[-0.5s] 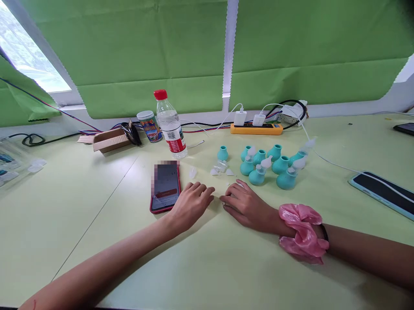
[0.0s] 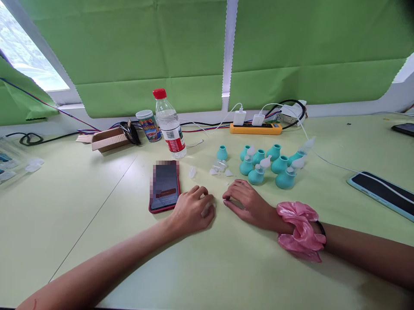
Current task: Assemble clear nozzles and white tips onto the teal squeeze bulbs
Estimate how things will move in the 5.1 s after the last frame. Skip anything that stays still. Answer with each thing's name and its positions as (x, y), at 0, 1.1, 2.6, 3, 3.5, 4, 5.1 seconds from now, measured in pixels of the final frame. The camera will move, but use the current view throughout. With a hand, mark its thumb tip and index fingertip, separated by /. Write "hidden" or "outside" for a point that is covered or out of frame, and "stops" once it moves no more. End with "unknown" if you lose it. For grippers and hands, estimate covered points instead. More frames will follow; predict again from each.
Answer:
left hand: (212, 206)/(215, 198) (220, 210)/(225, 203) (222, 211)/(223, 204) stops
right hand: (226, 201)/(224, 202) (230, 205)/(229, 207) (225, 206)/(221, 207) (226, 206)/(218, 205) (226, 208)/(219, 206) stops

